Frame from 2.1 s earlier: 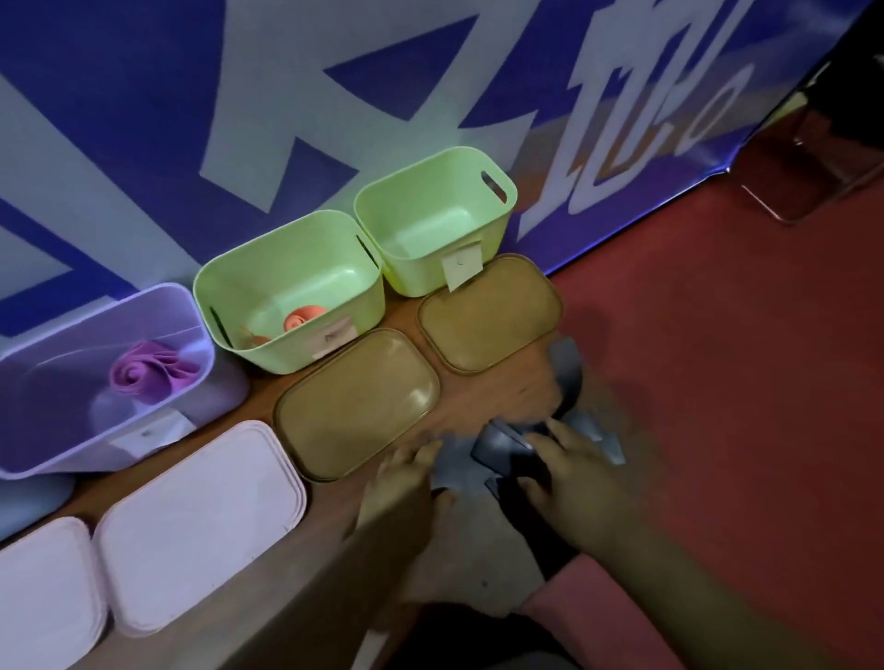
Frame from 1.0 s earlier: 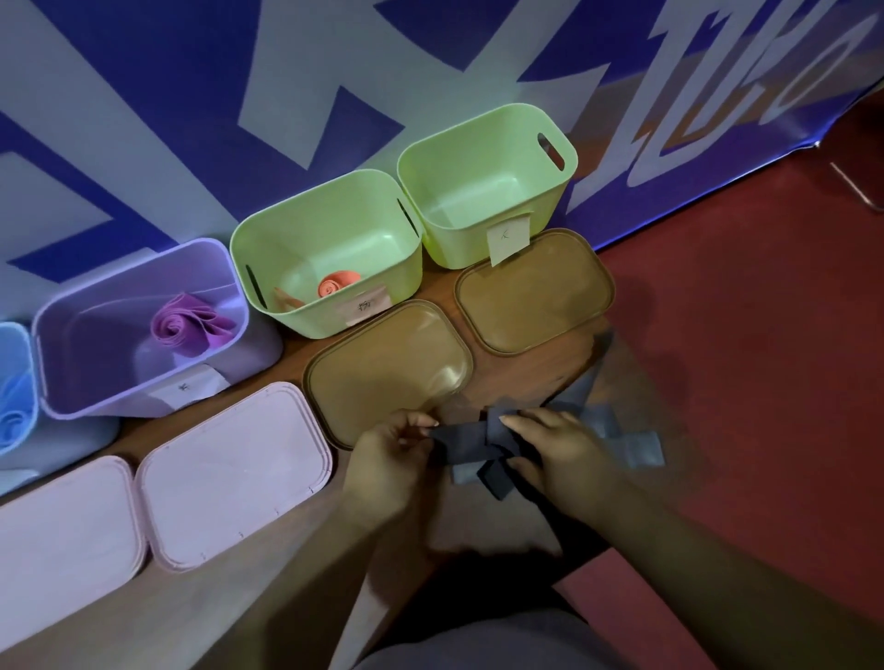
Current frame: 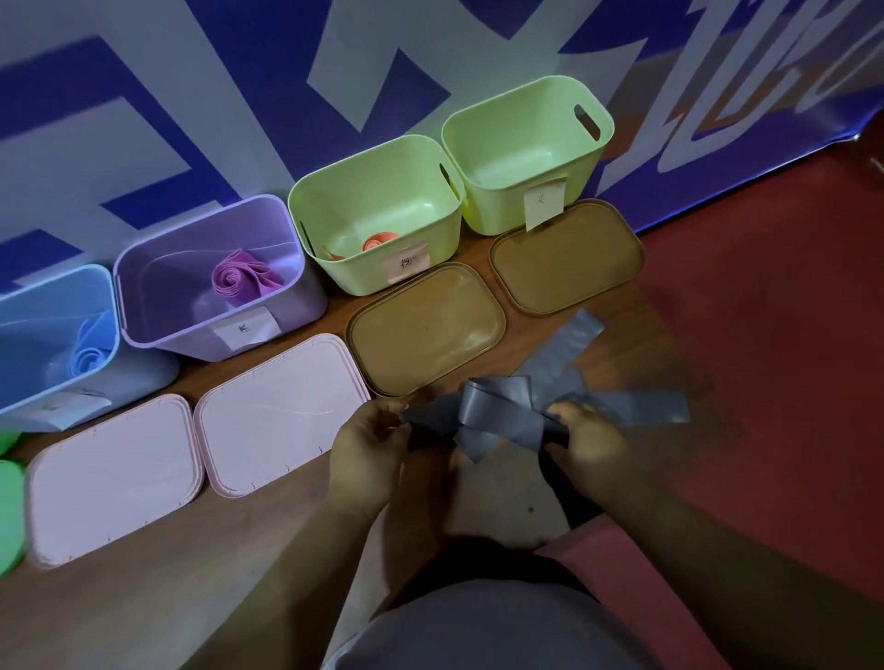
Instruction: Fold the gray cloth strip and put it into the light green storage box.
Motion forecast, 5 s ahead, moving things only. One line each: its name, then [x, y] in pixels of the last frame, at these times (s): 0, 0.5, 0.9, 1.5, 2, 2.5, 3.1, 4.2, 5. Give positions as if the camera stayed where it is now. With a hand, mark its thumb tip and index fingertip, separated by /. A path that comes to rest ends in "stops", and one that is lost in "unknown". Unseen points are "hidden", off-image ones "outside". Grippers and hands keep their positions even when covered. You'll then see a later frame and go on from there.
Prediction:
gray cloth strip: [445, 413] [455, 405] [455, 407] [450, 383] [362, 382] [250, 532] [61, 537] [387, 417] [484, 347]
gray cloth strip: [508, 417] [514, 420] [516, 422] [531, 410] [480, 443] [218, 619] hidden hidden hidden
gray cloth strip: [559, 352] [559, 352] [559, 352] [559, 352] [559, 352] [559, 352] [559, 352] [483, 370] [524, 364]
left hand: [402, 430]/[409, 413] [415, 432]/[418, 406] [412, 428]/[416, 406] [406, 378]/[405, 359] [339, 351]/[342, 330] [195, 440]/[167, 429] [64, 446]/[24, 459] [377, 401]/[374, 386] [470, 342]/[472, 332]
right hand: [552, 448]/[550, 433] [577, 454]/[564, 436] [568, 452]/[559, 440] [550, 401]/[547, 392] [473, 400]/[460, 409] [233, 506]/[184, 513] [84, 469]/[52, 467] [494, 362]/[495, 357] [574, 334]/[571, 323]

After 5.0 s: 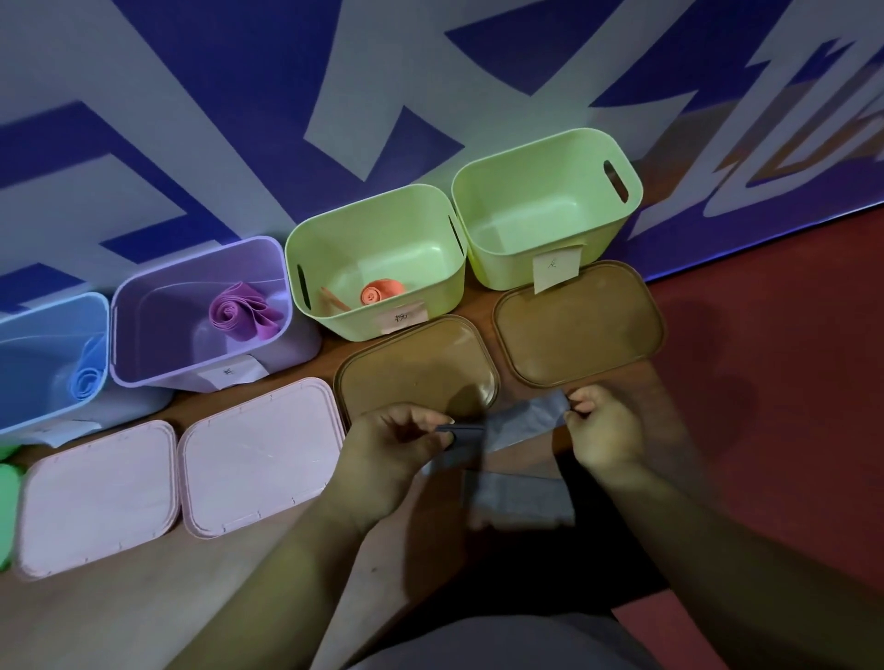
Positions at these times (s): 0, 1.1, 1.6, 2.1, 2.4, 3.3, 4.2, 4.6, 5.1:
gray cloth strip: [456, 445] [212, 605] outside [202, 636] [287, 586] [356, 517] [208, 660] outside outside
gray cloth strip: [525, 420] [312, 485] hidden hidden hidden hidden hidden hidden hidden
gray cloth strip: [532, 500] [532, 500] [532, 500] [532, 500] [532, 500] [486, 500] [331, 579] outside hidden
left hand: [442, 437]/[445, 427] [210, 587]/[177, 564] [118, 625]/[65, 602] [200, 598]/[181, 598] [279, 569]/[273, 567] [350, 545]/[345, 535] [186, 650]/[178, 637] outside outside
right hand: [572, 415]/[571, 401] [251, 555]/[243, 534] [156, 611]/[121, 619] [255, 574]/[256, 560] [439, 493]/[432, 483] [479, 486]/[470, 479] [338, 530]/[329, 534] outside outside

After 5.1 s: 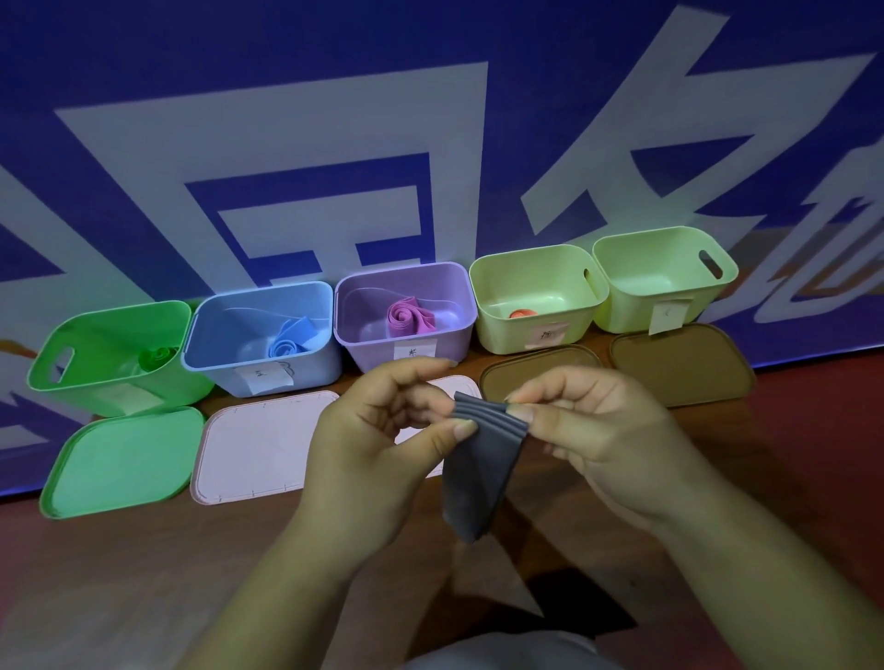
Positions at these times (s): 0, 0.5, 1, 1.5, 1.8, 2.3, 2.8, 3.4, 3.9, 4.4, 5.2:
gray cloth strip: [482, 463] [473, 436] [440, 420] [447, 429] [488, 451] [639, 411] [713, 438] [679, 418] [647, 386] [659, 391] [660, 373]
left hand: [465, 428]/[454, 371] [454, 409]/[455, 384] [434, 388]/[429, 365] [432, 399]/[424, 361] [469, 408]/[476, 385] [611, 387]/[628, 370] [692, 383]/[701, 349] [661, 391]/[666, 336] [636, 364]/[629, 323] [648, 360]/[632, 315] [643, 339]/[621, 312]
right hand: [507, 423]/[505, 409] [494, 404]/[492, 393] [463, 388]/[457, 356] [462, 373]/[456, 363] [504, 387]/[507, 385] [665, 392]/[660, 363] [718, 398]/[727, 354] [677, 378]/[679, 344] [642, 346]/[649, 336] [647, 311]/[642, 328] [667, 327]/[653, 294]

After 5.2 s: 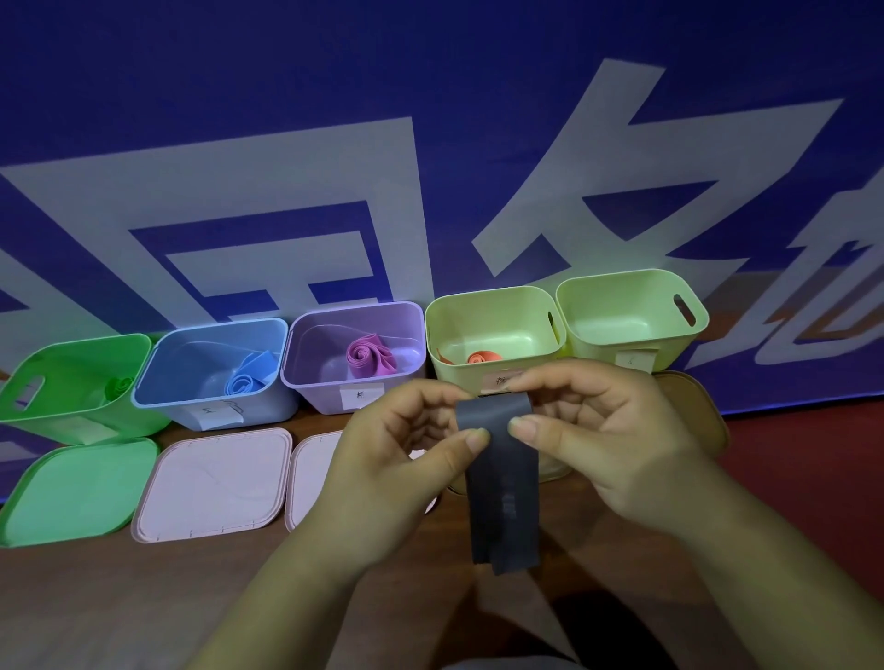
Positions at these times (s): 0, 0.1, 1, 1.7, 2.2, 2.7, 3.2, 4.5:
gray cloth strip: [501, 478] [502, 477] [492, 477] [504, 481] [499, 477] [500, 463] [503, 453] [509, 445]
left hand: [483, 439]/[476, 402] [484, 442]/[474, 401] [477, 444]/[479, 405] [492, 453]/[484, 395] [484, 448]/[481, 392] [483, 434]/[481, 376] [484, 422]/[484, 348] [475, 386]/[475, 326]
right hand: [516, 425]/[507, 386] [517, 426]/[507, 386] [517, 456]/[510, 407] [520, 433]/[516, 399] [518, 429]/[507, 388] [520, 446]/[511, 384] [522, 411]/[519, 375] [529, 386]/[520, 367]

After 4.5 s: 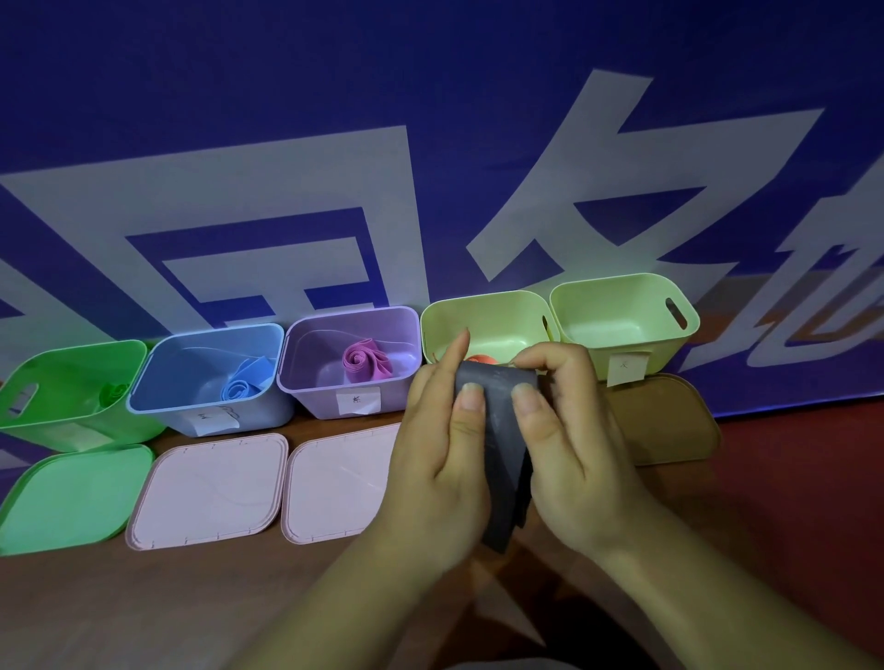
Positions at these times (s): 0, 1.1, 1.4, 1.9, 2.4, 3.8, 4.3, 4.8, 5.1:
gray cloth strip: [503, 445] [500, 452] [502, 450] [486, 442] [483, 449] [490, 460] stops
left hand: [469, 388]/[468, 329] [489, 423]/[493, 357] [497, 431]/[492, 378] [488, 421]/[480, 365] [467, 413]/[473, 367] [465, 440]/[466, 372] [470, 420]/[475, 364] [477, 429]/[469, 364] [483, 443]/[476, 366]
right hand: [521, 387]/[513, 368] [528, 383]/[509, 369] [526, 377]/[509, 370] [510, 396]/[499, 354] [503, 446]/[505, 376] [511, 439]/[505, 374] [514, 453]/[514, 383] [516, 438]/[512, 382] [516, 425]/[508, 378]

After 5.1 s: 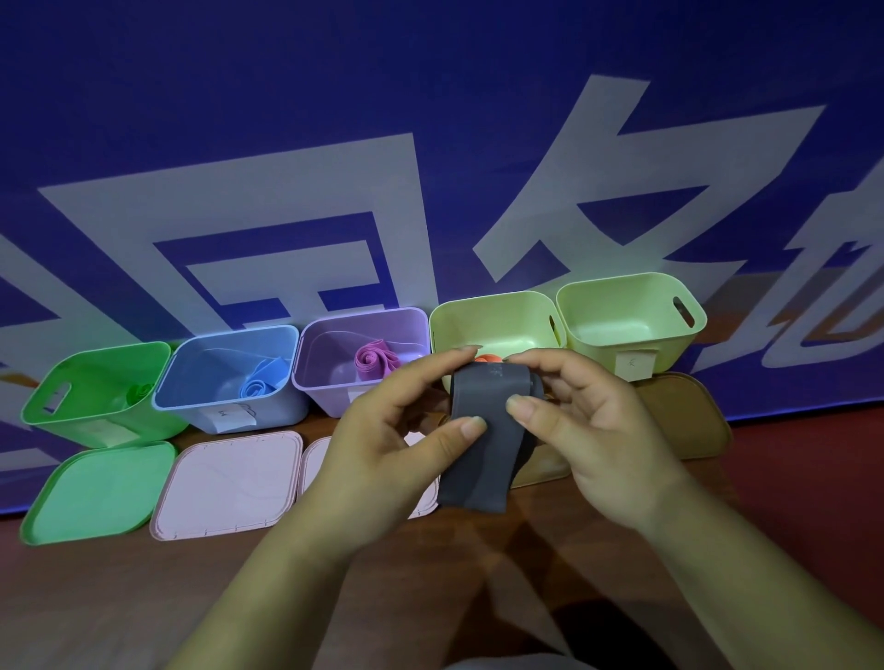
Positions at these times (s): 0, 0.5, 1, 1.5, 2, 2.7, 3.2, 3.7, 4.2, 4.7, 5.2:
gray cloth strip: [488, 435] [489, 433] [487, 426] [494, 421] [495, 423] [493, 420] [502, 421] [502, 408] [508, 403] stops
left hand: [480, 423]/[473, 352] [480, 415]/[476, 356] [467, 394]/[470, 346] [482, 413]/[475, 335] [485, 421]/[474, 349] [480, 400]/[472, 344] [482, 423]/[476, 349] [481, 401]/[475, 347] [485, 394]/[486, 339] [493, 422]/[492, 359] [487, 405]/[486, 362]
right hand: [512, 407]/[506, 365] [515, 406]/[505, 357] [508, 416]/[505, 350] [519, 401]/[516, 354] [517, 399]/[511, 351] [511, 423]/[507, 355] [524, 403]/[510, 355] [522, 404]/[513, 345] [519, 392]/[522, 351] [538, 372]/[525, 345] [535, 373]/[524, 347]

